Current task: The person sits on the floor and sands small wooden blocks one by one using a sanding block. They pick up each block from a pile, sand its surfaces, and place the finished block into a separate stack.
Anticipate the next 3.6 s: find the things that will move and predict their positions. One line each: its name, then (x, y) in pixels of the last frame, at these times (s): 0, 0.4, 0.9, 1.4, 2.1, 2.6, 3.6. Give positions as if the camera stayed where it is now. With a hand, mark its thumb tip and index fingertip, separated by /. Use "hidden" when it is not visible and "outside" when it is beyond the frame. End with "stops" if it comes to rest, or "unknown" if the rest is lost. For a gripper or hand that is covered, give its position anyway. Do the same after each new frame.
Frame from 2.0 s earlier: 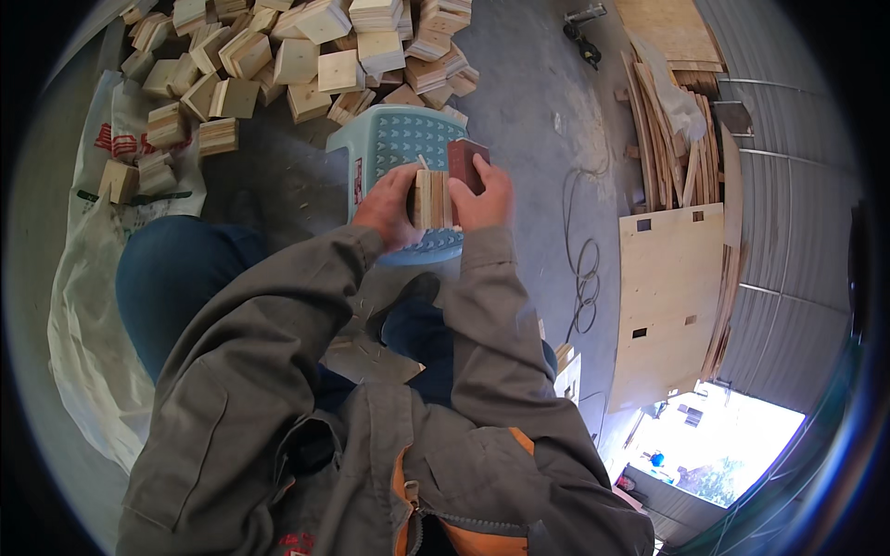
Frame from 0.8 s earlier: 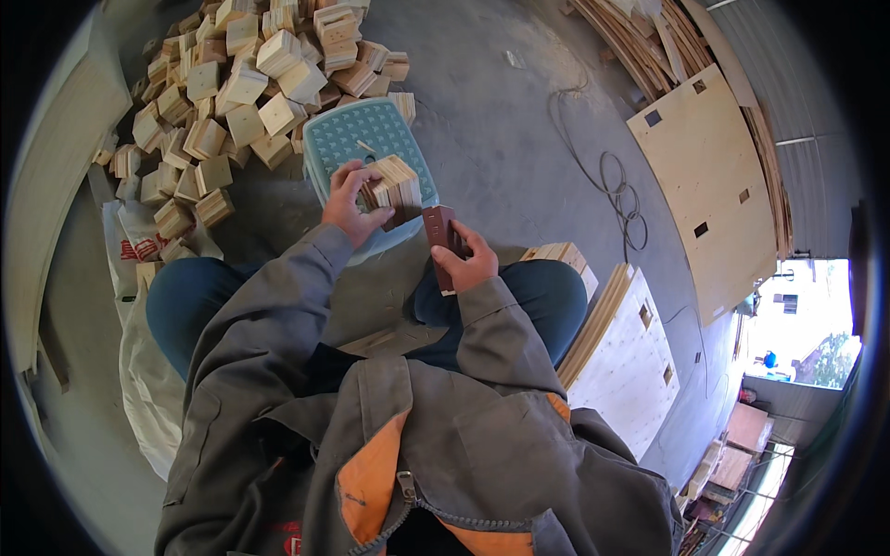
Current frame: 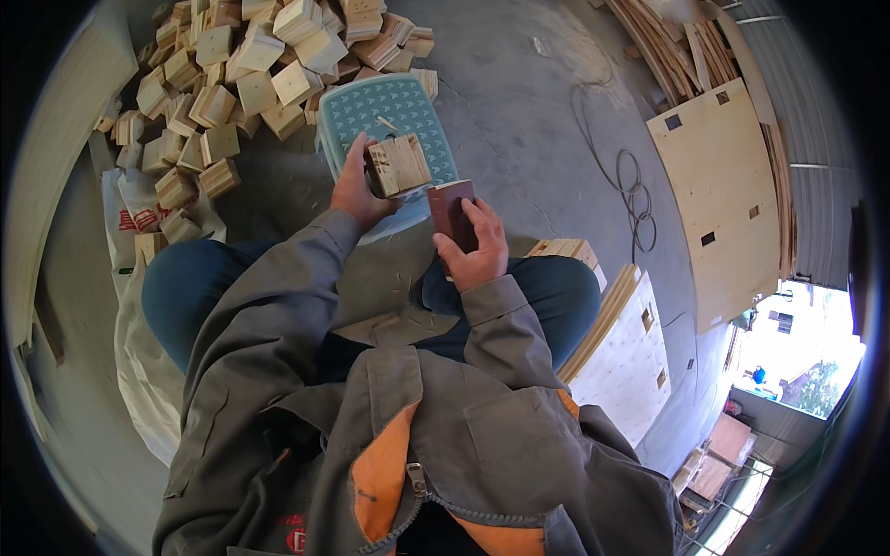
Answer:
reddish-brown sanding block: (453, 217) (428, 199) (424, 132) (409, 176) (414, 212) (448, 103) (438, 131)
left hand: (401, 199)/(363, 132) (402, 199)/(379, 151) (404, 196)/(379, 147) (411, 189)/(385, 148) (412, 189)/(384, 148) (409, 196)/(388, 154) (406, 192)/(390, 152)
right hand: (436, 241)/(465, 202) (416, 228)/(428, 188) (410, 159)/(423, 119) (400, 206)/(405, 165) (407, 242)/(410, 200) (430, 121)/(451, 89) (430, 157)/(439, 120)

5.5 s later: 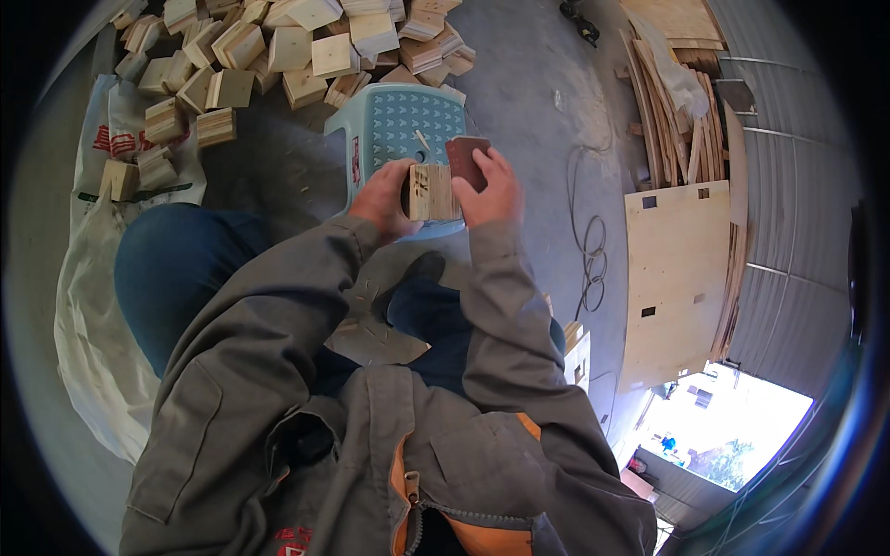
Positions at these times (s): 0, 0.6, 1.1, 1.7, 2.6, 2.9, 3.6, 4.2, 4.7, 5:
layered wooden block: (432, 192) (433, 191) (427, 191) (432, 184) (416, 197) (412, 177) (419, 181) stops
reddish-brown sanding block: (469, 164) (461, 235) (463, 168) (480, 255) (463, 254) (461, 249) (493, 176) (474, 179) (454, 191) (457, 209)
left hand: (417, 215)/(416, 170) (420, 210)/(417, 164) (419, 213)/(417, 166) (412, 203)/(417, 152) (404, 230)/(401, 151) (406, 212)/(391, 142) (409, 213)/(400, 149) stops
right hand: (457, 181)/(477, 151) (443, 256)/(468, 220) (448, 190)/(470, 157) (473, 250)/(492, 234) (453, 256)/(480, 238) (435, 265)/(484, 237) (463, 193)/(501, 163) (475, 179)/(483, 158) (456, 186)/(458, 166) (455, 206)/(459, 182)

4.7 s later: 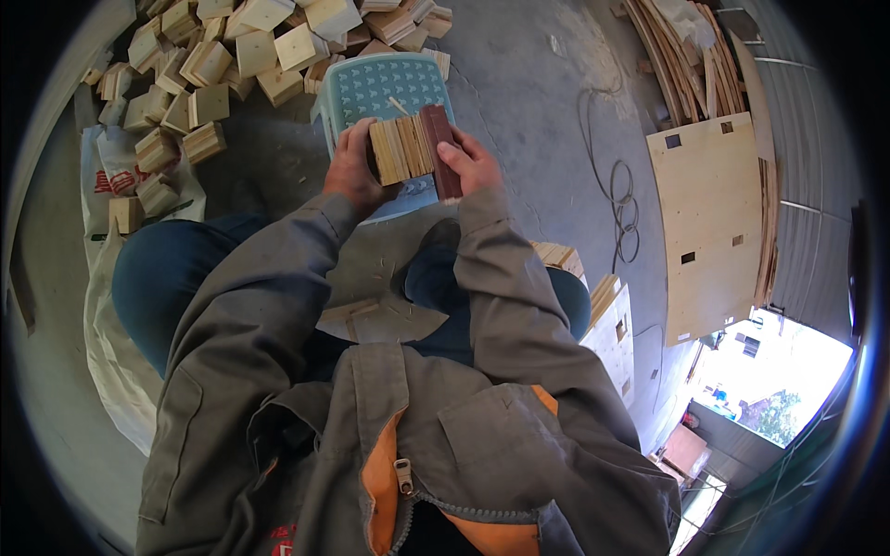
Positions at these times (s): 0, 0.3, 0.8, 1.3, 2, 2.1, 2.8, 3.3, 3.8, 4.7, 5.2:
reddish-brown sanding block: (441, 152) (447, 169) (431, 125) (427, 115) (426, 91) (421, 96) (425, 166) (419, 122) (415, 173) (440, 184) (413, 90)
right hand: (440, 146)/(441, 125) (442, 167)/(446, 141) (429, 129)/(442, 105) (416, 143)/(433, 103) (416, 118)/(431, 79) (413, 122)/(430, 82) (419, 195)/(433, 150) (412, 151)/(427, 108) (407, 202)/(421, 156) (429, 211)/(449, 165) (424, 110)/(432, 79)

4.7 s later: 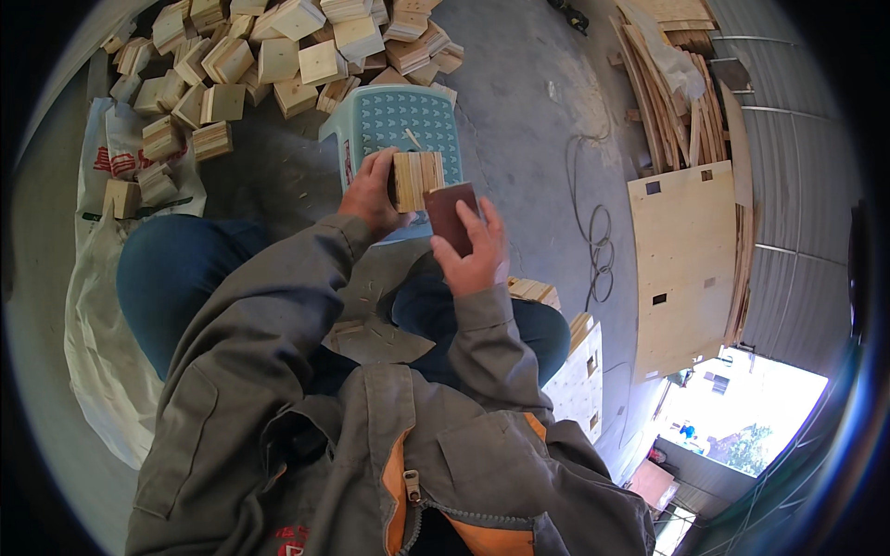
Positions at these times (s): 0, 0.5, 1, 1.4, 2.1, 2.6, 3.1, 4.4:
layered wooden block: (417, 181) (419, 184) (422, 184) (423, 187) (388, 161) (382, 165) (407, 262) (593, 350)
reddish-brown sanding block: (453, 220) (433, 128) (440, 143) (442, 149) (458, 204) (449, 201) stops
left hand: (410, 210)/(394, 148) (412, 213)/(396, 151) (412, 211)/(395, 150) (412, 214)/(395, 152) (398, 181)/(375, 144) (341, 150)/(375, 143) (379, 226)/(396, 218) (351, 189)/(345, 193)
right hand: (435, 242)/(459, 203) (439, 148)/(449, 119) (435, 149)/(437, 139) (440, 154)/(449, 145) (444, 206)/(471, 184) (453, 221)/(477, 202) (405, 304)/(471, 236) (573, 358)/(608, 362)

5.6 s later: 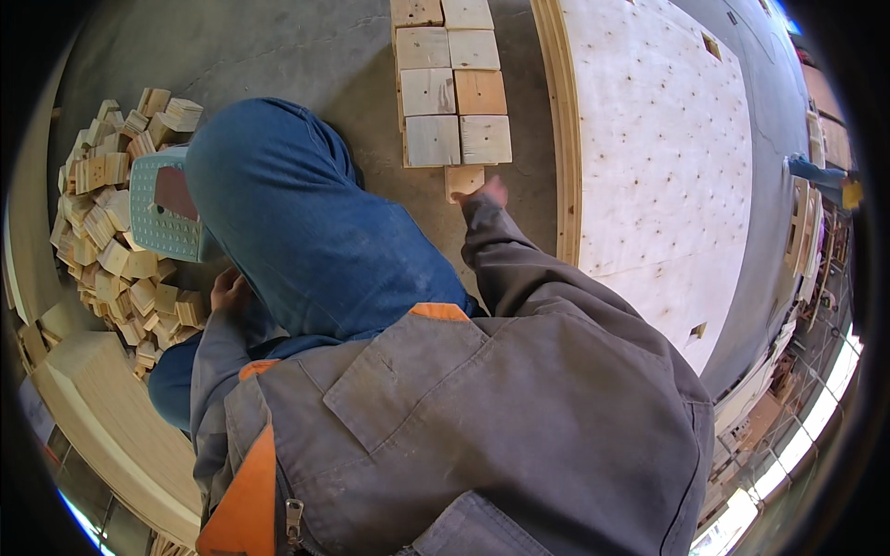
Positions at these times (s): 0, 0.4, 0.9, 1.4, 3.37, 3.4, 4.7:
layered wooden block: (136, 235) (136, 235) (136, 235) (136, 235) (138, 228) (138, 228) (103, 312)
left hand: (242, 273)/(236, 267) (246, 273)/(238, 265) (250, 257)/(240, 249) (258, 246)/(242, 236) (159, 227)/(132, 239) (159, 227)/(131, 239) (117, 313)/(110, 315)
right hand: (452, 198)/(489, 182) (446, 208)/(477, 199) (450, 222)/(473, 214) (447, 173)/(461, 148) (172, 214)/(169, 163) (172, 215)/(169, 163) (175, 216)/(164, 184)

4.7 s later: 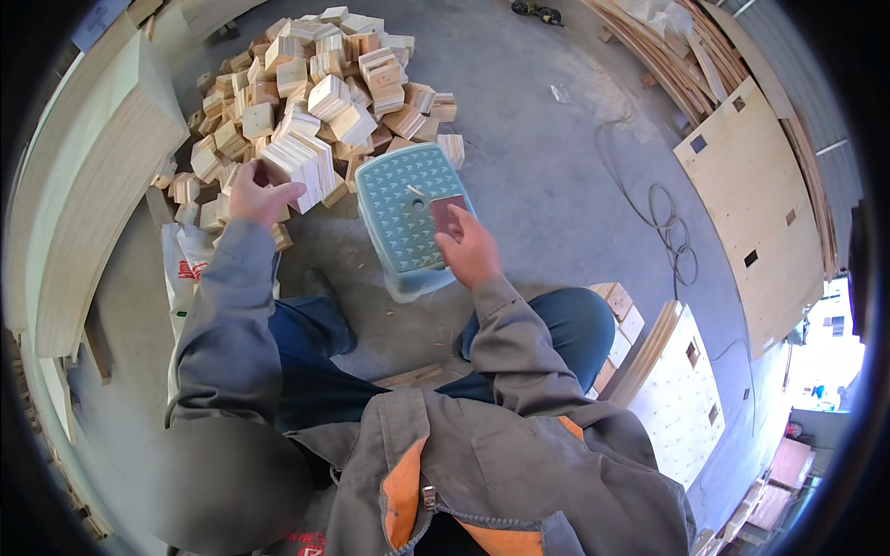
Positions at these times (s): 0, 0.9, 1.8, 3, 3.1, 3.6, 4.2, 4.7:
reddish-brown sanding block: (448, 215) (448, 215) (489, 230) (463, 211) (463, 225) (452, 245) (461, 240) (461, 242)
layered wooden block: (298, 167) (303, 141) (414, 220) (420, 224) stops
left hand: (297, 186)/(276, 166) (304, 168)/(282, 140) (413, 255)/(390, 202) (424, 257)/(405, 208) stops
right hand: (437, 238)/(450, 208) (436, 184)/(466, 150) (475, 254)/(511, 216) (467, 237)/(480, 198) (465, 249)/(479, 212) (457, 264)/(477, 230) (470, 249)/(473, 230) (470, 249)/(472, 231)

